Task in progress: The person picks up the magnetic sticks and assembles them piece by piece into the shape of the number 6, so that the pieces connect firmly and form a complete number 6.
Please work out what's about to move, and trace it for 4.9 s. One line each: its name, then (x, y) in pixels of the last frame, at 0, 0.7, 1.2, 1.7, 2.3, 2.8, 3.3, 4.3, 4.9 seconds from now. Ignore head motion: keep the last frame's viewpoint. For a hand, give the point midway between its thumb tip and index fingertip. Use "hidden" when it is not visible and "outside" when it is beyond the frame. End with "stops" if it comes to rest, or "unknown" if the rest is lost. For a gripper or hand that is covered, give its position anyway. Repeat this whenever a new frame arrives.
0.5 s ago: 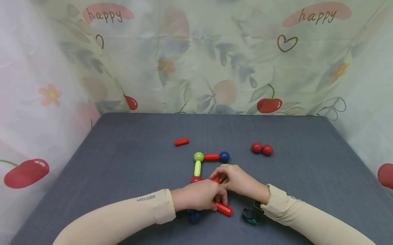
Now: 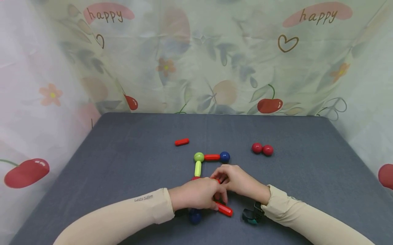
red magnetic stick: (223, 209) (223, 209) (223, 209) (223, 209) (223, 209) (223, 209) (223, 209) (220, 212) (213, 216)
left hand: (221, 202) (200, 174) (201, 180) stops
right hand: (215, 181) (214, 182) (214, 182) (214, 182) (216, 180) (217, 191) (216, 206) (214, 209) (208, 214)

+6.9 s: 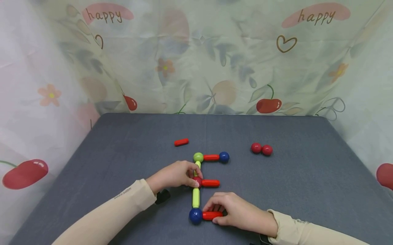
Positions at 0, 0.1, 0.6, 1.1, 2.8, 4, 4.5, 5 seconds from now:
red magnetic ball: (267, 150) (267, 150) (267, 150) (267, 150) (267, 150) (245, 161) (235, 172) (227, 180)
right hand: (208, 214) (208, 214) (223, 178) (253, 148) (261, 148) (241, 159) (230, 170) (223, 178)

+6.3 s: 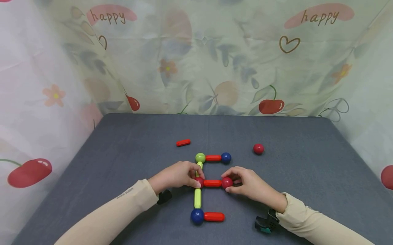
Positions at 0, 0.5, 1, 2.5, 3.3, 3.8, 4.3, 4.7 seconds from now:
red magnetic stick: (184, 143) (184, 143) (184, 143) (184, 143) (184, 144) (195, 146) (219, 179) (226, 204)
left hand: (202, 181) (202, 181) (202, 181) (180, 141) (182, 145) (193, 148) (215, 178) (221, 201)

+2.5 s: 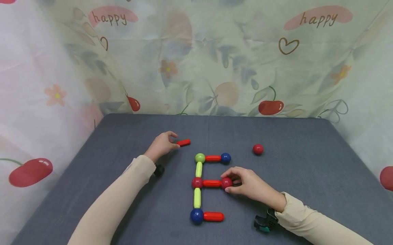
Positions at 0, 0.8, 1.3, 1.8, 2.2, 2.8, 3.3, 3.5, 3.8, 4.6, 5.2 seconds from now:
red magnetic stick: (184, 143) (184, 144) (195, 146) (218, 179) (225, 204) (225, 207) stops
left hand: (180, 141) (182, 145) (193, 148) (215, 178) (221, 201) (221, 203) (214, 181) (205, 172) (204, 177) (202, 180) (202, 180)

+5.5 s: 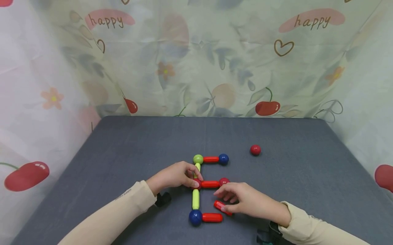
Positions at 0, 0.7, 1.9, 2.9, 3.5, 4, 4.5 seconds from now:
red magnetic stick: (223, 208) (224, 208) (229, 203) stops
right hand: (217, 200) (219, 204) (226, 195) (226, 194) (226, 192) (235, 165) (246, 140)

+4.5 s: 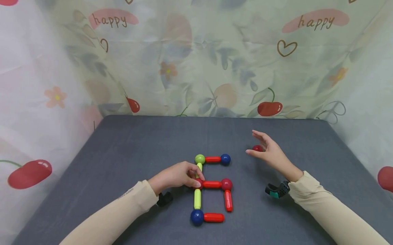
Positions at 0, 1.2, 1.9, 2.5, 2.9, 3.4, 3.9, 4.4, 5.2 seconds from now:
red magnetic ball: (257, 150) (257, 150) (256, 150) (257, 150) (257, 150) (255, 152) (245, 160) (232, 188) (232, 218)
left hand: (203, 181) (202, 181) (205, 183) (213, 216) stops
right hand: (248, 140) (251, 150) (251, 150) (251, 150) (251, 150) (249, 149) (239, 159) (227, 186) (227, 215)

